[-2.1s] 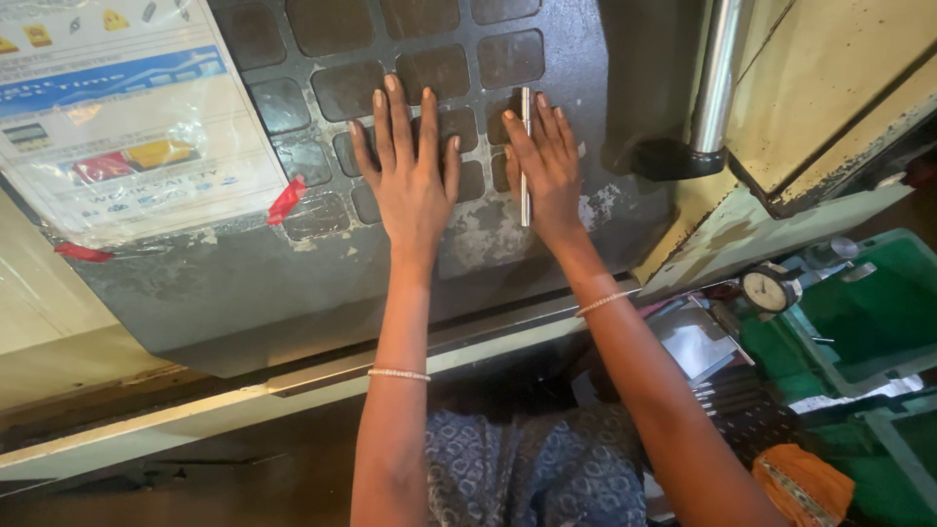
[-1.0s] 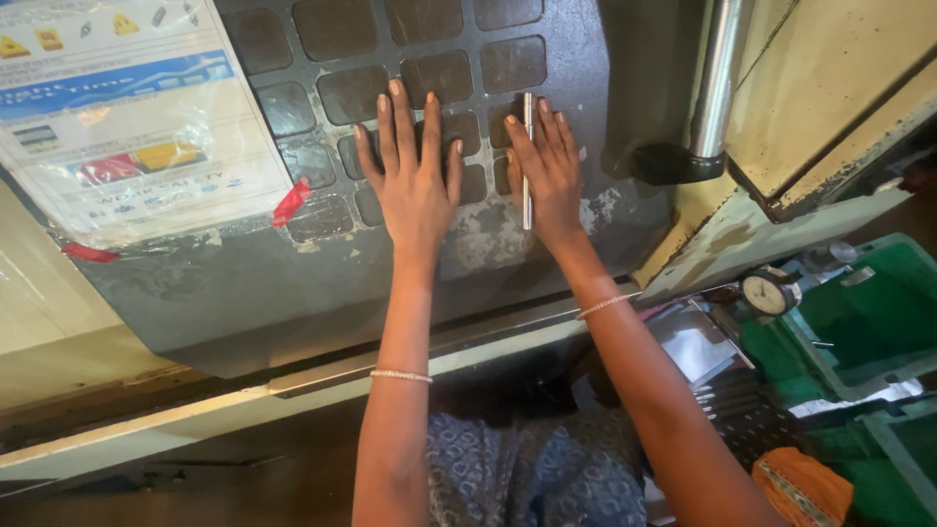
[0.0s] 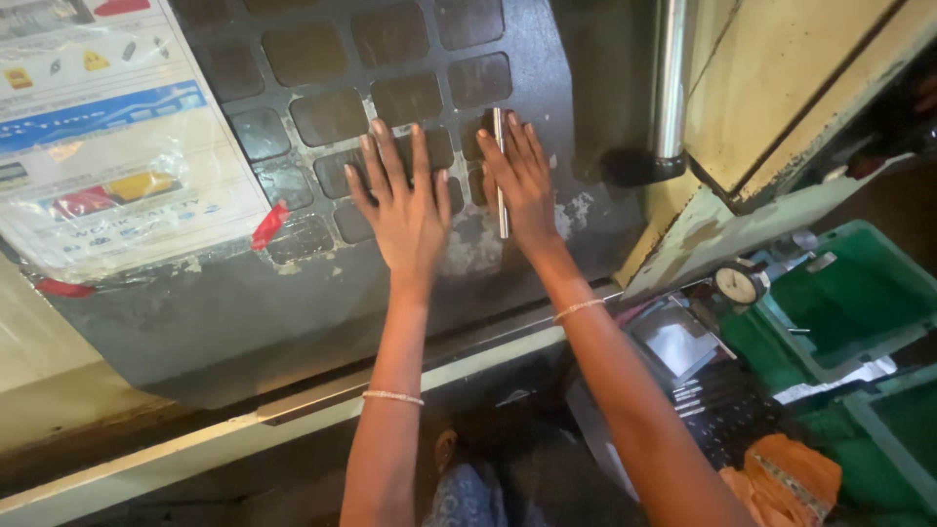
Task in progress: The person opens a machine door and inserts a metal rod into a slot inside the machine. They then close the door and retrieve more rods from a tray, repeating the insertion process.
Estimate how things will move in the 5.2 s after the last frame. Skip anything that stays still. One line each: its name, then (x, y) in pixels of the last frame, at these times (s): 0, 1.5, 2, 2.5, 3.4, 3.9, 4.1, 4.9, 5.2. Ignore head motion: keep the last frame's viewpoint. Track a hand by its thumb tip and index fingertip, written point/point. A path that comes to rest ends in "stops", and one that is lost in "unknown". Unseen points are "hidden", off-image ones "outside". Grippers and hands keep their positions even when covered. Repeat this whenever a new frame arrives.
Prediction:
shiny metal rod: (501, 173) outside (720, 518) (748, 431) (735, 442) stops
left hand: (442, 171)/(416, 126) (592, 451)/(597, 458) (620, 491)/(623, 502) (672, 443)/(674, 434) outside outside outside outside outside
right hand: (491, 164)/(485, 132) (644, 460)/(628, 466) (660, 488)/(650, 485) (690, 411)/(684, 429) outside outside outside outside outside

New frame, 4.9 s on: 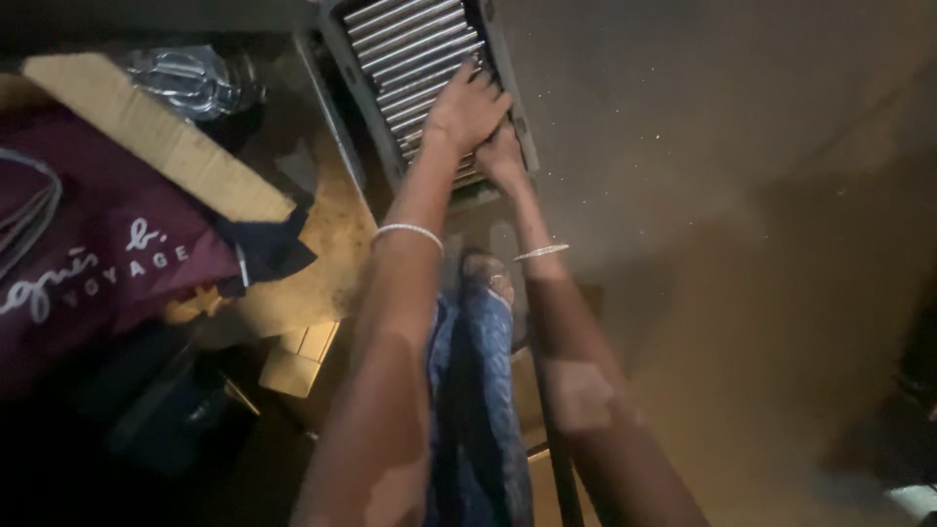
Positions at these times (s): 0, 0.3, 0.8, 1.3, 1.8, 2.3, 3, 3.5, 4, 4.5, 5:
bunch of metal rods: (447, 154) (448, 149) (462, 147) (465, 125) (499, 102) (480, 227) hidden outside (20, 290) hidden hidden
left hand: (513, 101)/(524, 76) (498, 126)/(532, 71) (506, 160)/(501, 63) (509, 138)/(494, 45) (560, 108)/outside (486, 184)/(511, 146) outside outside outside unknown
right hand: (451, 100)/(468, 67) (447, 85)/(477, 51) (505, 75)/(481, 82) (528, 52)/(477, 57) outside/(491, 34) (493, 230)/(494, 203) unknown

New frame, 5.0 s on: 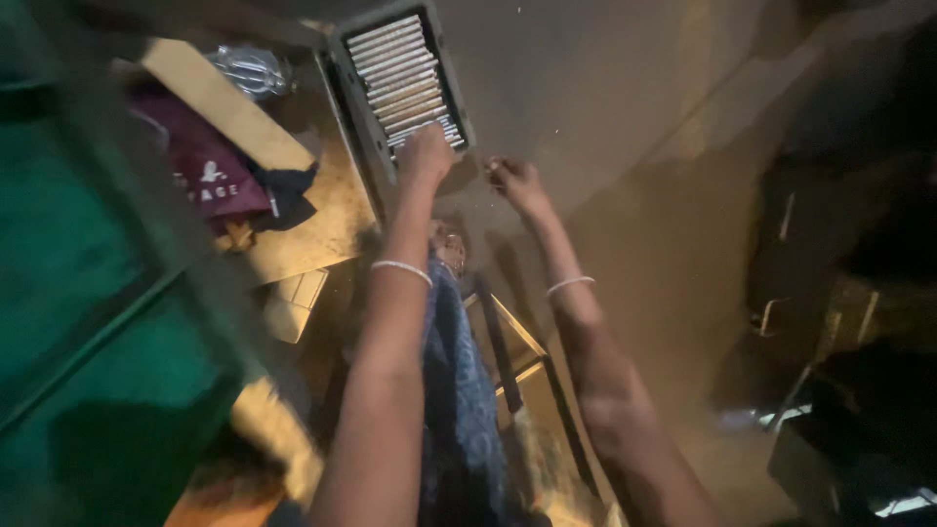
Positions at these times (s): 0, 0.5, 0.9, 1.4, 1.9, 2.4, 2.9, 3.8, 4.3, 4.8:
bunch of metal rods: (427, 139) (427, 139) (422, 142) (422, 149) (425, 158) (430, 161) (436, 146) (525, 321) hidden outside
left hand: (448, 117)/(451, 106) (442, 159)/(426, 108) (436, 157)/(420, 99) (448, 165)/(428, 118) (448, 193)/(428, 118) (452, 185)/(440, 128) (462, 175)/(448, 115) (538, 308)/(532, 263) (316, 392)/(368, 313) (173, 250)/(147, 227)
right hand: (465, 135)/(458, 140) (418, 127)/(431, 77) (397, 100)/(436, 58) (408, 115)/(435, 125) (415, 143)/(421, 147) (432, 133)/(427, 154) (446, 126)/(441, 152) (500, 258)/(531, 260) outside/(21, 464) outside/(53, 238)

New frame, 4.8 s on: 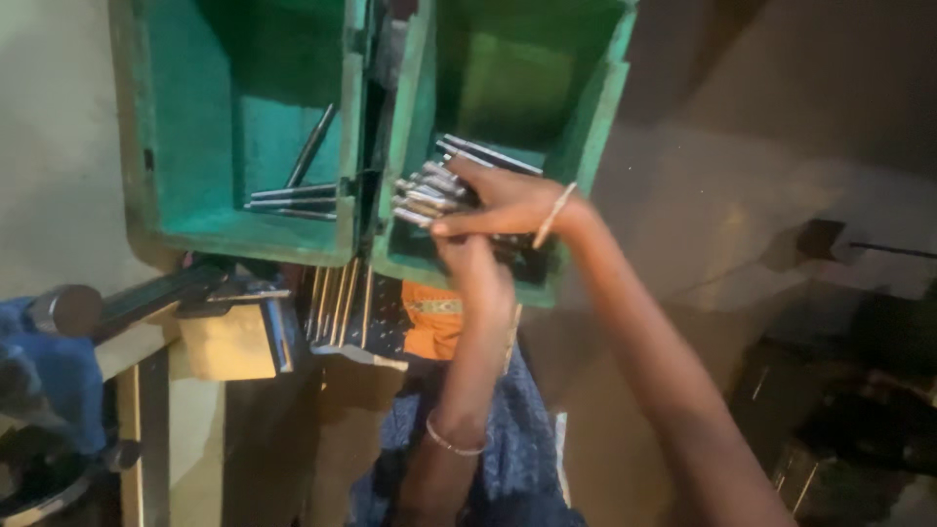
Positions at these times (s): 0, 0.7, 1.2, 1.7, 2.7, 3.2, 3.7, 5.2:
bunch of metal rods: (447, 202) (469, 189) (436, 217) stops
small handful of metal rods: hidden hidden (467, 180) (456, 193) (373, 363) (354, 285) (340, 295) (340, 295)
left hand: (474, 214)/(451, 197) (482, 227)/(443, 200) (438, 264)/(406, 224) (443, 287)/(433, 251) (344, 335)/(357, 307) (373, 317)/(376, 306) (362, 339)/(367, 313) (177, 481)/(161, 432)
right hand: (434, 234)/(446, 183) (464, 224)/(465, 161) (470, 205)/(461, 152) (472, 212)/(467, 161) (426, 339)/(395, 338) (399, 319)/(365, 293) (405, 293)/(415, 275) (233, 425)/(227, 406)

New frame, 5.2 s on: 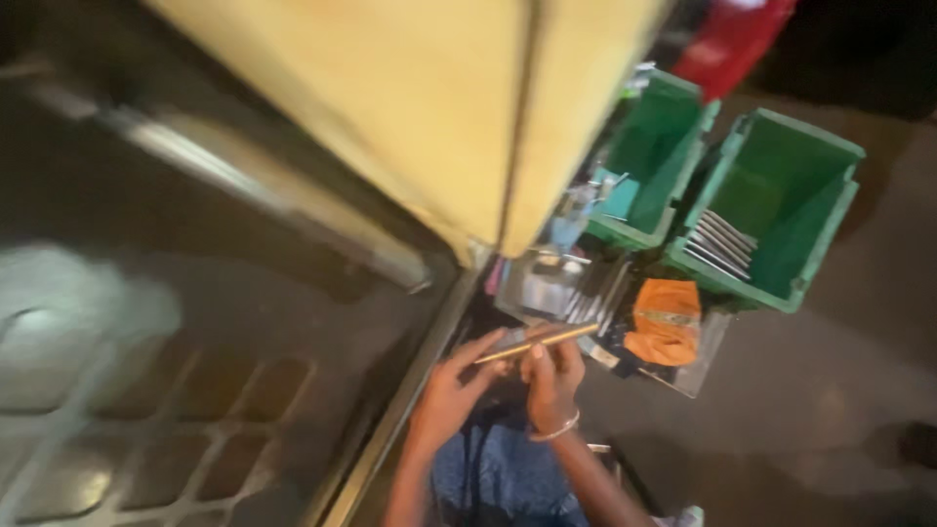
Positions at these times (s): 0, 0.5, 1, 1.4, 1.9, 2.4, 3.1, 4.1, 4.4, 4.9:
grey sliding machine door with handle: (161, 410) (161, 410) (161, 410) (161, 410) (161, 410) (161, 410) (37, 407) outside outside outside
shiny metal rod: (537, 344) (471, 272) (478, 268) (488, 256) (491, 247) (466, 216) (521, 283) (429, 323) (349, 364) (160, 421)
left hand: (500, 367)/(498, 332) (458, 264)/(440, 238) (457, 259)/(438, 245) (466, 248)/(436, 213) (474, 231)/(439, 182) (448, 206)/(351, 146) (411, 136)/(376, 131) (185, 442)/(169, 428) outside outside
right hand: (538, 347)/(536, 334) (451, 265)/(451, 260) (460, 250)/(465, 245) (469, 241)/(468, 242) (475, 229)/(474, 230) (470, 206)/(457, 200) (533, 297)/(508, 247) (442, 311)/(401, 302) (353, 347)/(313, 348) (79, 400)/(85, 412)

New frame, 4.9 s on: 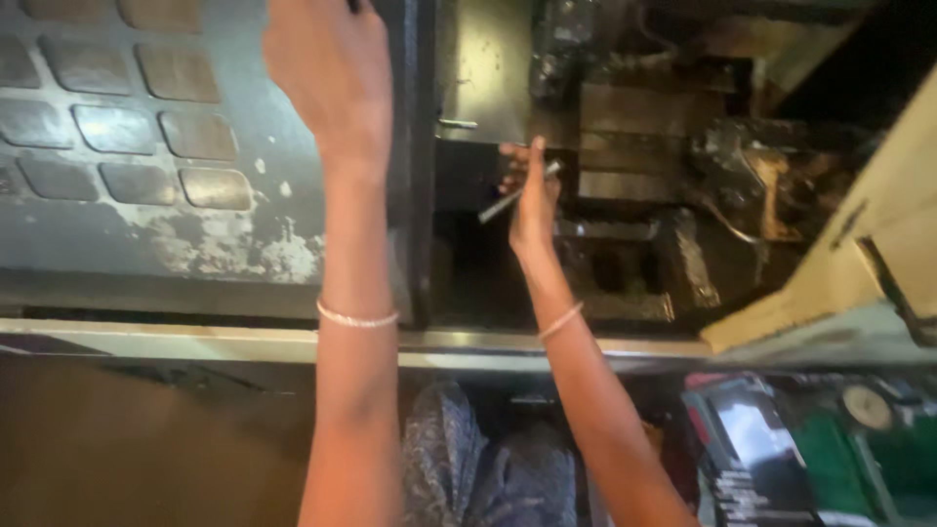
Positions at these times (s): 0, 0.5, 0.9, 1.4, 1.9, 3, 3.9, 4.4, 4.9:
grey sliding machine door with handle: (124, 146) (114, 73) (114, 73) (114, 73) (114, 73) (114, 73) (114, 73) (160, 114) (301, 156)
shiny metal rod: (518, 193) (475, 145) (486, 143) (477, 154) (462, 124) (452, 120) (450, 117) (459, 119) (459, 119)
machined metal rod: (457, 124) (458, 129) (467, 135) (464, 132) (493, 126) (488, 132) (474, 150) (497, 247) (603, 330)
left hand: outside outside outside outside (350, 3)/outside outside outside (373, 154)/(321, 92) (395, 168)/(374, 155)
right hand: (542, 137)/(506, 146) (487, 96)/(466, 114) (520, 91)/(511, 110) (478, 103)/(492, 118) (472, 117)/(480, 111) (467, 115)/(490, 109) (463, 92)/(462, 99) (488, 212)/(489, 208) (578, 294)/(585, 289)

